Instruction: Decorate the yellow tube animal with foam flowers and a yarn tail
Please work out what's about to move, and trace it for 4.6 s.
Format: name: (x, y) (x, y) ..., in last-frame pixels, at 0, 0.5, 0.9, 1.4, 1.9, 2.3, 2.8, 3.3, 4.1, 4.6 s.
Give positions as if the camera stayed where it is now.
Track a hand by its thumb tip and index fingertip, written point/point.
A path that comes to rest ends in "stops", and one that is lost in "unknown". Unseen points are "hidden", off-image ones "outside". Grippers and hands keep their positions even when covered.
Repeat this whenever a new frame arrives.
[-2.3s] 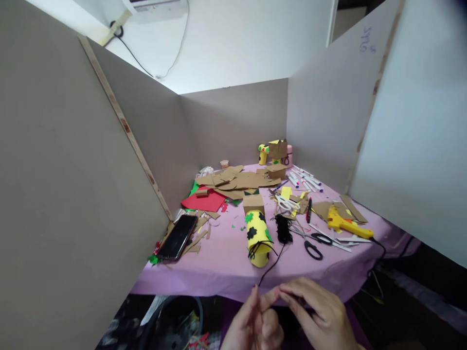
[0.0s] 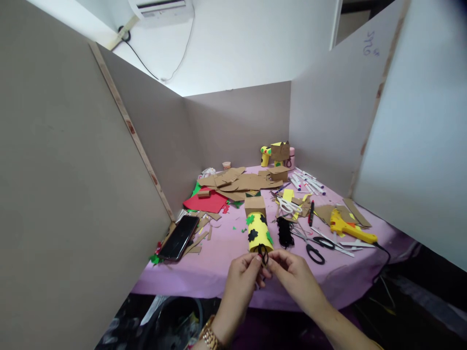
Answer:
left hand: (264, 255)/(270, 272) (265, 255)/(267, 266) (266, 254)/(265, 269) (268, 270)/(274, 282) (260, 262)/(263, 259) (265, 254)/(266, 261) (268, 259)/(269, 267) (263, 283)/(266, 284) (253, 292)/(255, 309) (259, 254)/(263, 267)
right hand: (264, 258)/(265, 269) (267, 262)/(267, 271) (274, 251)/(273, 269) (261, 255)/(263, 269) (262, 254)/(261, 268) (263, 259)/(264, 272) (271, 256)/(265, 261) (266, 268)/(266, 273) (286, 258)/(284, 254) (267, 256)/(266, 266)

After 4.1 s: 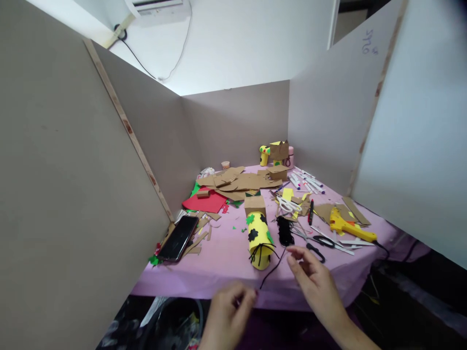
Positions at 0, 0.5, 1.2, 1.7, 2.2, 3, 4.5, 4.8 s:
left hand: (254, 292)/(255, 309) (259, 254)/(263, 267) (248, 256)/(246, 256) (251, 250)/(251, 249) (257, 249)/(261, 255) (259, 255)/(262, 262) (258, 254)/(262, 266) (259, 255)/(264, 267)
right hand: (286, 257)/(284, 253) (267, 256)/(267, 265) (275, 258)/(273, 260) (274, 244)/(267, 239) (270, 251)/(266, 254) (268, 256)/(263, 260) (274, 248)/(270, 245) (272, 253)/(268, 255)

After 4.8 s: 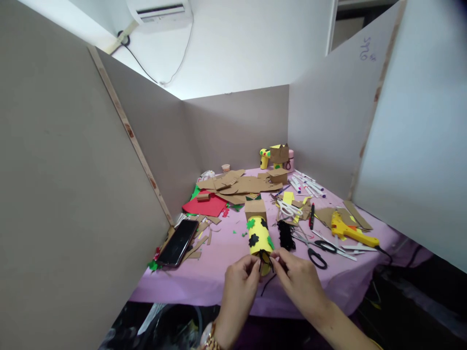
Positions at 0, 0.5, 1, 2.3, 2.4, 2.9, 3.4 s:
left hand: (261, 261)/(266, 273) (264, 261)/(268, 274) (246, 263)/(252, 279) (262, 261)/(268, 276) (263, 265)/(269, 279) (246, 260)/(247, 258) (262, 292)/(265, 306)
right hand: (274, 259)/(270, 260) (273, 262)/(268, 265) (282, 262)/(278, 267) (269, 263)/(267, 273) (269, 266)/(267, 276) (274, 262)/(273, 261) (281, 284)/(285, 300)

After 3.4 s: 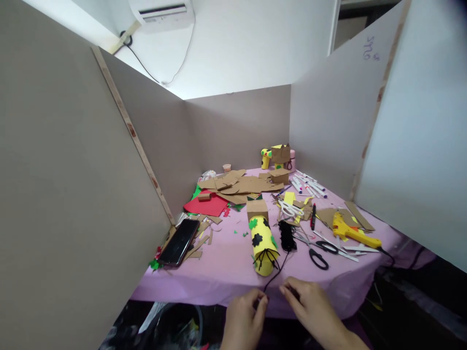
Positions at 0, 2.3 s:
yellow tube animal with foam flowers and yarn tail: (262, 236) (230, 206)
left hand: (262, 291)/(265, 304) (219, 222)/(197, 210)
right hand: (281, 283)/(285, 299) (254, 209)/(248, 194)

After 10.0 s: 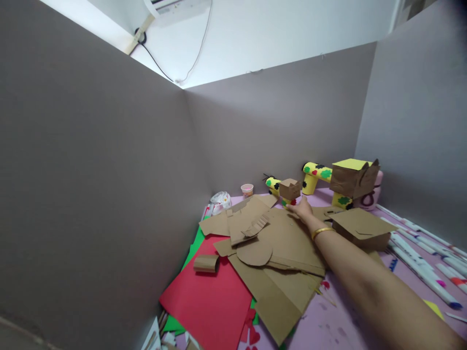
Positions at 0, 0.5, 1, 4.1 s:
shallow brown cardboard box: (362, 231) (362, 231) (362, 231) (421, 338)
right hand: (292, 200)/(295, 197) (292, 199)/(294, 195) (410, 217)/(410, 211) outside

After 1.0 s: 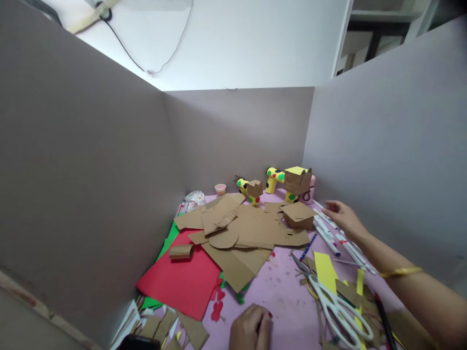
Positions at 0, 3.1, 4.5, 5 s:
shallow brown cardboard box: (298, 216) (303, 260) (277, 298) (278, 297)
left hand: (268, 312)/(273, 327) outside/(219, 348) (279, 340)/(258, 272) (281, 328)/(251, 274)
right hand: (320, 206)/(322, 203) (334, 274)/(318, 273) (308, 329)/(282, 263) (300, 329)/(278, 263)

